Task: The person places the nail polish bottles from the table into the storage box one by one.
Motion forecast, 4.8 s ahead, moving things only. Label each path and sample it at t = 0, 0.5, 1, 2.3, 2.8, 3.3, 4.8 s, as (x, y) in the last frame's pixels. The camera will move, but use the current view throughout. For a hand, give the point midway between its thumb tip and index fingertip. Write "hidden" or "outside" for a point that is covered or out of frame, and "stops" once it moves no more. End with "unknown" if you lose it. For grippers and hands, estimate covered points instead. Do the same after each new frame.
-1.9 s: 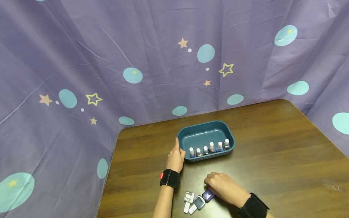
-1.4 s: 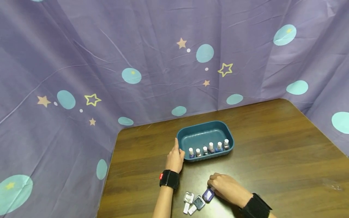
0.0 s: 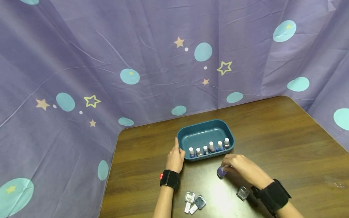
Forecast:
purple nail polish bottle with white cap: (222, 172) (228, 154) (228, 142) (219, 139) stops
glitter nail polish bottle with black cap: (245, 195) (245, 195) (245, 195) (245, 195) (245, 195) (245, 195) (240, 189)
right hand: (219, 170) (225, 153) (225, 141) (215, 137) (216, 138) (225, 147) (235, 188)

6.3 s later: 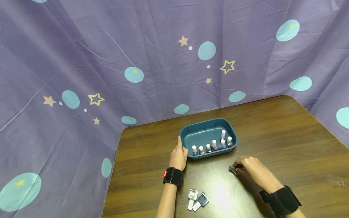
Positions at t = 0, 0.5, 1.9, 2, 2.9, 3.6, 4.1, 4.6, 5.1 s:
glitter nail polish bottle with black cap: (234, 169) (236, 158) (220, 133) (220, 134) (217, 138) stops
right hand: (232, 169) (233, 159) (216, 133) (215, 133) (212, 136) (211, 135) (203, 148) (193, 171) (192, 196)

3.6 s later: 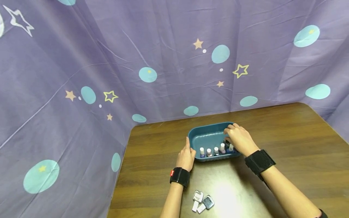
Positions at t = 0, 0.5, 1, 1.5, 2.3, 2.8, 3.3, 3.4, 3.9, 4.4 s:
dark blue nail polish bottle with white cap: (207, 203) (207, 203) (207, 203) (207, 203) (205, 205) (209, 197) (212, 185) (213, 182) (213, 167) (213, 155)
right hand: (220, 137) (213, 150) (201, 172) (199, 196) (202, 208) (205, 198) (207, 186) (207, 184) (206, 169) (207, 155)

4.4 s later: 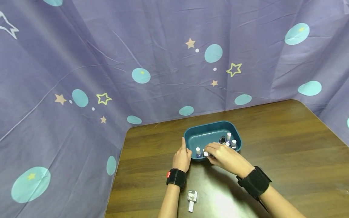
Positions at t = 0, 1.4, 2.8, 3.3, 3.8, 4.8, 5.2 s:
dark blue nail polish bottle with white cap: (208, 154) (215, 139) hidden (215, 143) stops
right hand: (202, 155) (209, 138) (205, 145) (198, 162) (193, 178) (188, 203) (189, 204)

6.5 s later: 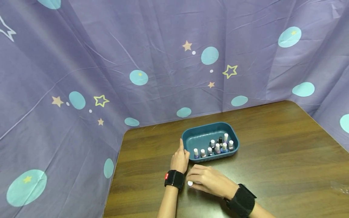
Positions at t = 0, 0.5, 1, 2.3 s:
clear silver nail polish bottle with white cap: (193, 183) (202, 156) (206, 142) (206, 145)
right hand: (184, 184) (195, 158) (200, 142) (203, 146)

